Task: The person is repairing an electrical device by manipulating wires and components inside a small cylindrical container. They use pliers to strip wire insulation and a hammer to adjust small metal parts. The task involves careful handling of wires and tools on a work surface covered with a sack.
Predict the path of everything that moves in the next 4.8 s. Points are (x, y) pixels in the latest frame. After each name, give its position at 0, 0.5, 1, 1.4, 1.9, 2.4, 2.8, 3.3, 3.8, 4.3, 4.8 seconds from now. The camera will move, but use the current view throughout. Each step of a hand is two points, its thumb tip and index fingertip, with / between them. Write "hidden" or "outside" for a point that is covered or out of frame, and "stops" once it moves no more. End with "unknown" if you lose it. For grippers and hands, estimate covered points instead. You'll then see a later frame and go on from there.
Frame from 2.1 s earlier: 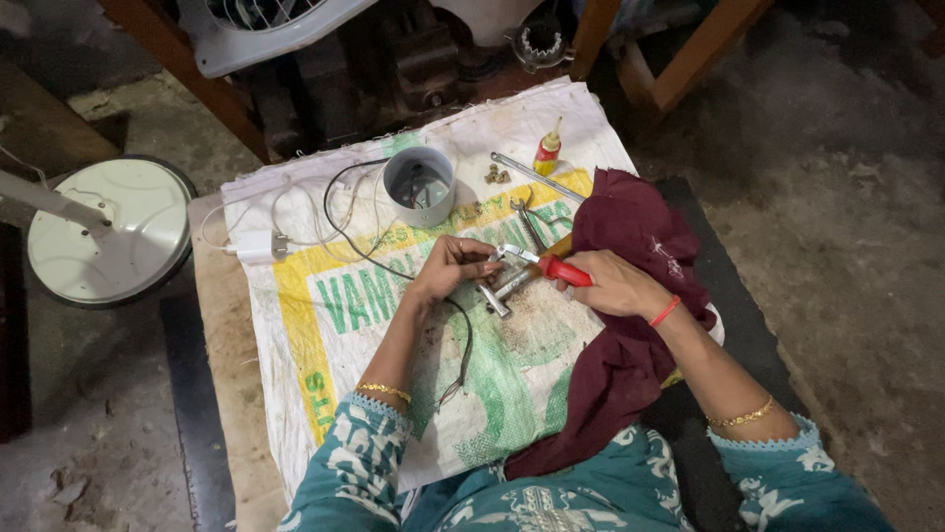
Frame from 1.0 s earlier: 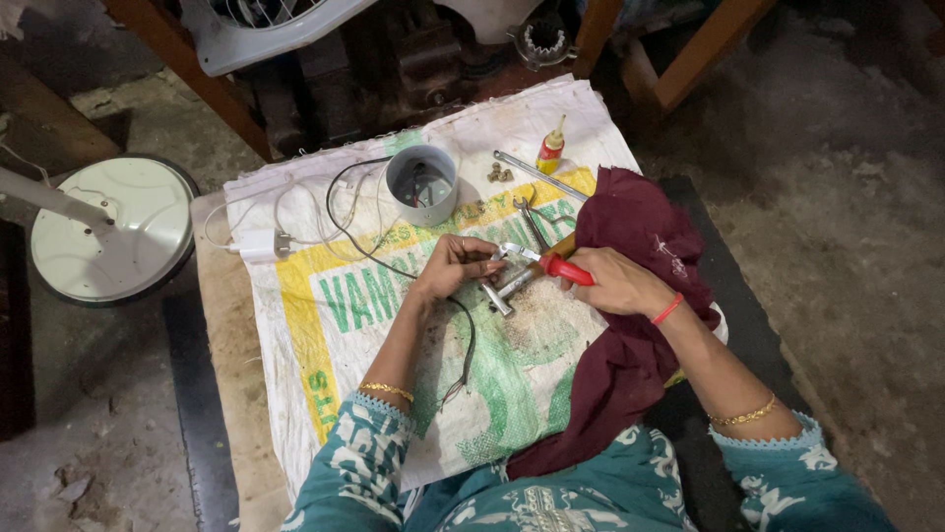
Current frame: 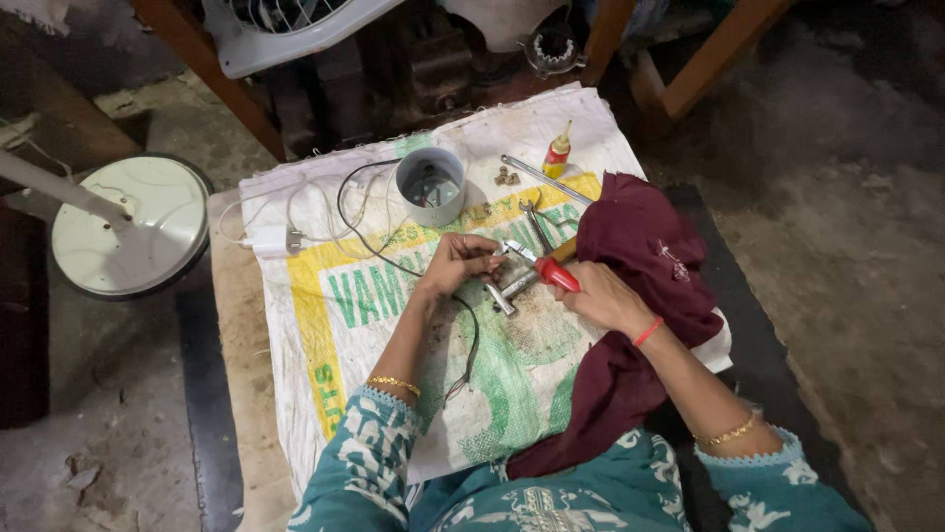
red-handled pliers: (543, 267) (567, 282) (568, 288) (574, 285) (579, 283) (571, 277) (578, 277) (579, 280) (584, 279) (583, 280) (581, 286)
small metal part: (499, 251) (517, 255) (519, 272) (523, 271) (528, 271) (525, 264) (528, 256) (531, 260) stops
left hand: (496, 259)/(502, 249) (515, 267)/(517, 250) (519, 283)/(522, 270) (525, 285)/(529, 270) (531, 284)/(534, 273) (524, 273)/(525, 266) (525, 271)/(528, 259) stops
right hand: (566, 299)/(564, 294) (587, 318)/(577, 281) (595, 321)/(579, 289) (604, 320)/(584, 288) (610, 310)/(594, 280) (601, 304)/(588, 276) (597, 317)/(578, 280) (597, 315)/(579, 294) (607, 317)/(585, 282) (609, 319)/(587, 285) (611, 326)/(578, 290)

